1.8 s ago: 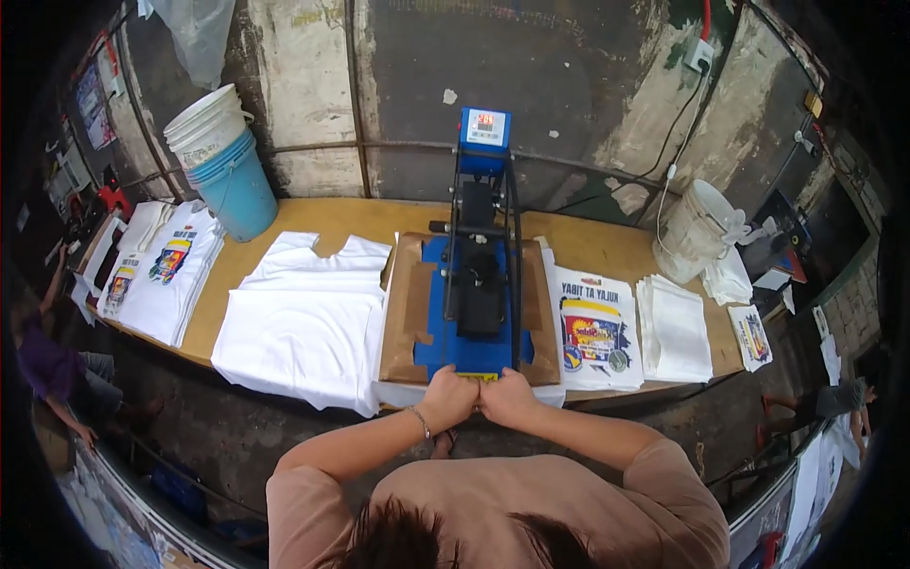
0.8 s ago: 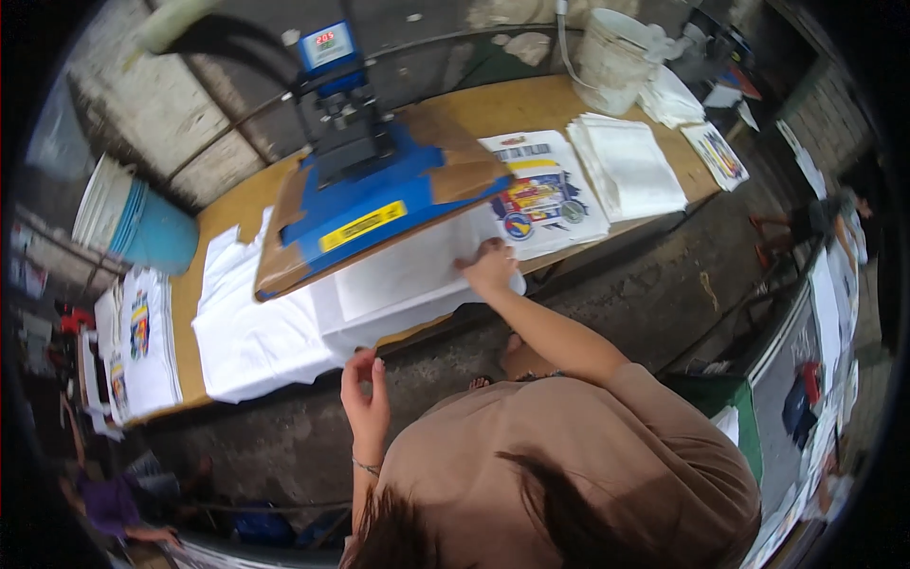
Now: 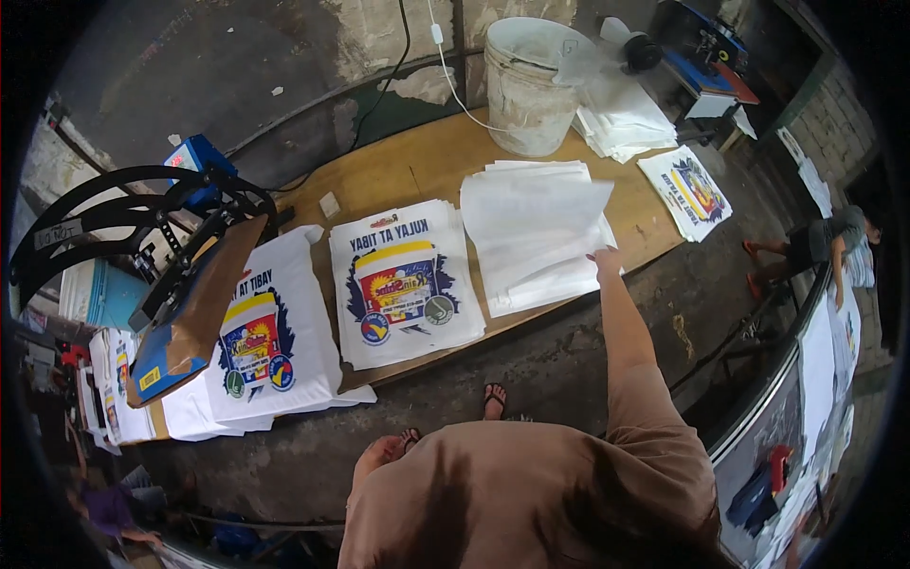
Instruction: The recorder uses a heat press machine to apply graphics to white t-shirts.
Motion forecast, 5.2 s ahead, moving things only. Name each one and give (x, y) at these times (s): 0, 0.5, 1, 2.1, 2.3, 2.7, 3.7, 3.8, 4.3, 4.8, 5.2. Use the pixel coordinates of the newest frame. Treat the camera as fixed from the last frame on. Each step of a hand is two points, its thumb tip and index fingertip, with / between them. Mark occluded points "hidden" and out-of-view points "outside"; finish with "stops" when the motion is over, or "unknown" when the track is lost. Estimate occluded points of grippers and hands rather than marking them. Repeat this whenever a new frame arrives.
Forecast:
white shirt with colorful print: (270, 334) (270, 334) (270, 334) (213, 484) outside outside outside outside outside outside outside
left hand: (397, 453)/(395, 441) (409, 461)/(405, 456) (402, 477)/(398, 473) (206, 553)/(201, 541) outside unknown
right hand: (596, 251)/(599, 242) (606, 250)/(608, 249) (622, 249)/(633, 254) (269, 330)/(258, 324) (138, 387)/(147, 394) unknown

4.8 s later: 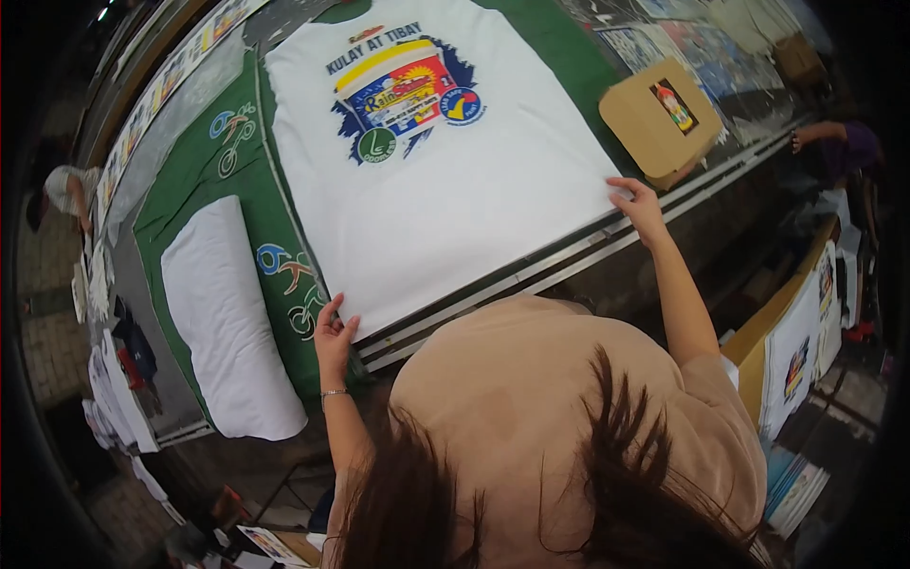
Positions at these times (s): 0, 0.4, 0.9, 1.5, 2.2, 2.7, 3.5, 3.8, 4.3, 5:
plain white shirt: (691, 437) (691, 437) (691, 437) (688, 452) (694, 481) (584, 527) (549, 532) (537, 520) (549, 555) (540, 509)
left hand: (356, 320)/(337, 297) (326, 285)/(311, 261) (644, 253)/(649, 242) (732, 379)/(733, 378) (737, 418)/(739, 413) (669, 469)/(676, 469) (643, 515)/(648, 518) (622, 489)/(623, 482) (623, 490)/(617, 484) (644, 539)/(641, 537)
right hand: (612, 196)/(609, 181) (632, 248)/(638, 236) (681, 426)/(679, 427) (596, 497)/(593, 501) (605, 501)/(604, 503) (443, 528)/(438, 529) outside (463, 553)/(458, 546) (447, 548)/(445, 544) unknown

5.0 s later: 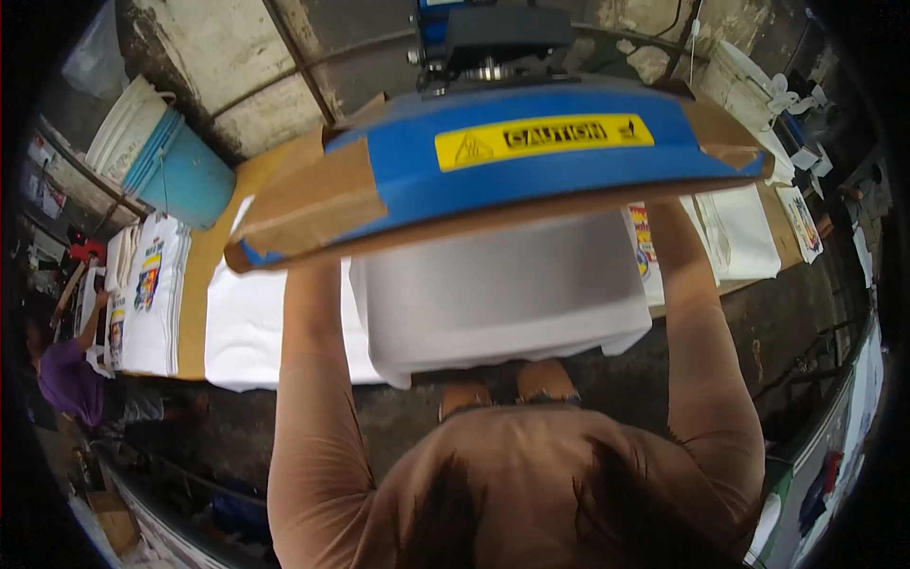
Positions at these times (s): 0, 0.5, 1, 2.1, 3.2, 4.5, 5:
plain white shirt: (498, 292) (508, 330) (518, 318) (582, 237) stops
transfer sheet with mirrored graphic: (644, 249) hidden hidden (639, 230) (662, 210) (670, 216) (665, 220)
left hand: (336, 157)/(343, 155) (349, 169)/(357, 171) (363, 243)/(380, 245) (507, 410)/(511, 418) (673, 252)/(661, 258) (681, 255)/(671, 269) (683, 263)/(668, 272)

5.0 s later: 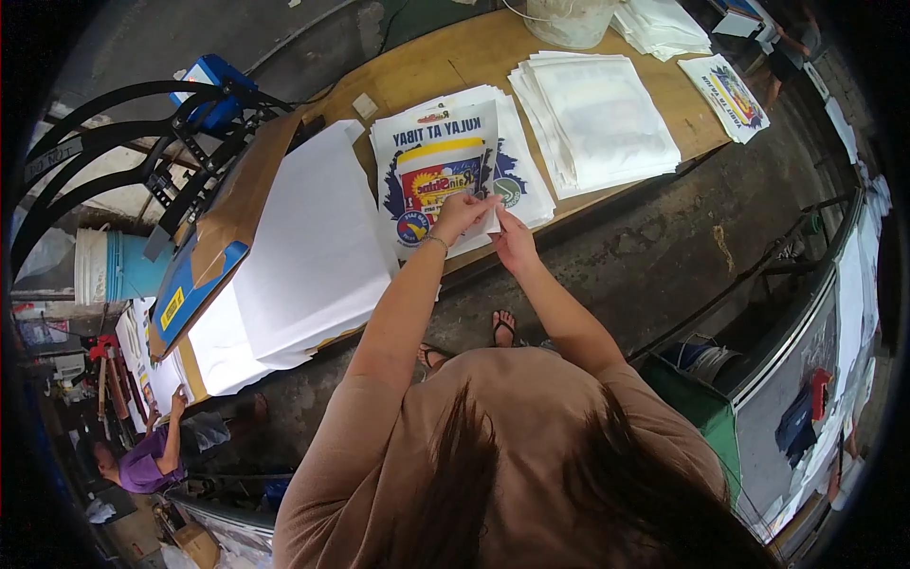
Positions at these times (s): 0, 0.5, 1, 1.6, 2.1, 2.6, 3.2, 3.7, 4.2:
plain white shirt: (313, 249) (313, 249) (313, 249) (313, 249) (313, 249) (313, 249) (313, 249) (308, 301) (330, 331)
transfer sheet with mirrored graphic: (446, 171) (445, 161) (397, 230) (301, 259) (302, 258) (302, 259) (313, 274) stops
left hand: (493, 201)/(482, 214) (494, 170)/(484, 165) (329, 293)/(331, 295) (272, 316)/(271, 318) (271, 313)/(270, 316) (271, 313)/(270, 315) (259, 311)/(257, 313) (242, 311)/(247, 304) (264, 328)/(255, 314)
right hand: (502, 208)/(492, 208) (520, 214)/(526, 213) (483, 272)/(487, 250) (371, 245)/(371, 228) (374, 235)/(373, 218) (374, 235)/(373, 219) (394, 222)/(400, 201) (426, 205)/(422, 189) (418, 238)/(423, 228)

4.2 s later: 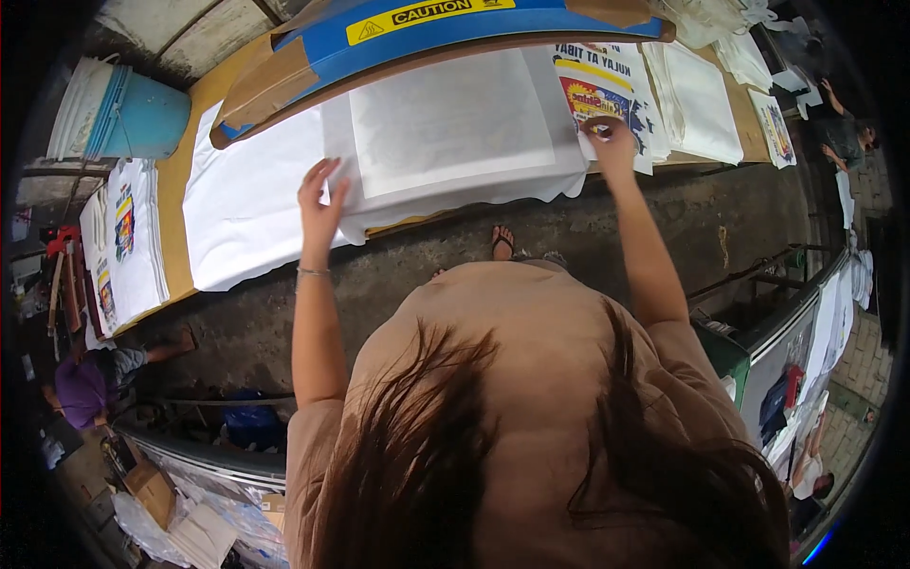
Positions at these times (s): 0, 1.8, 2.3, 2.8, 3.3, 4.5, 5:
blue heat press top with lever: (427, 36) hidden (433, 88) stops
bunch of plain white shirts: (249, 199) (249, 199) (249, 199) (249, 199) (249, 199) (232, 181) (144, 308)

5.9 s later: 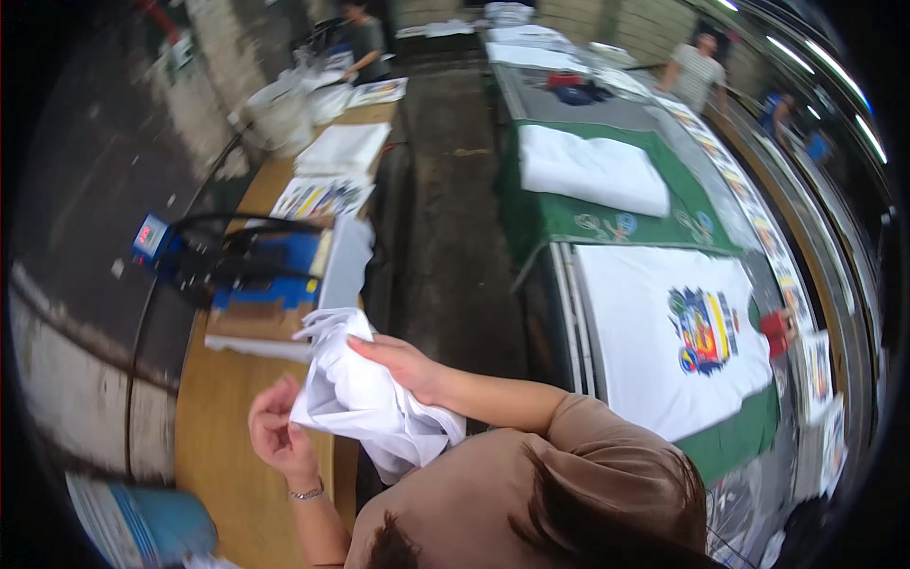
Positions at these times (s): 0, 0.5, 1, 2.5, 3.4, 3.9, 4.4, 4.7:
bunch of plain white shirts: (363, 384) (552, 303) (495, 374) (510, 395) (533, 394) (538, 389) (569, 380) (564, 378)
loose white shirt: hidden (404, 403) (278, 440) (306, 441) (306, 441) hidden hidden hidden
left hand: (299, 411)/(291, 403) (355, 464)/(352, 462) (226, 413)/(231, 411) (475, 415)/(478, 402) (510, 393)/(508, 381) (576, 318)/(578, 287) (746, 198)/(761, 175) (725, 252)/(728, 221)
right hand: (356, 340)/(332, 352) (607, 264)/(582, 250) (524, 321)/(504, 324) (532, 366)/(517, 374) (549, 364)/(534, 373) (554, 359)/(537, 368) (606, 373)/(585, 369) (592, 368)/(576, 367)

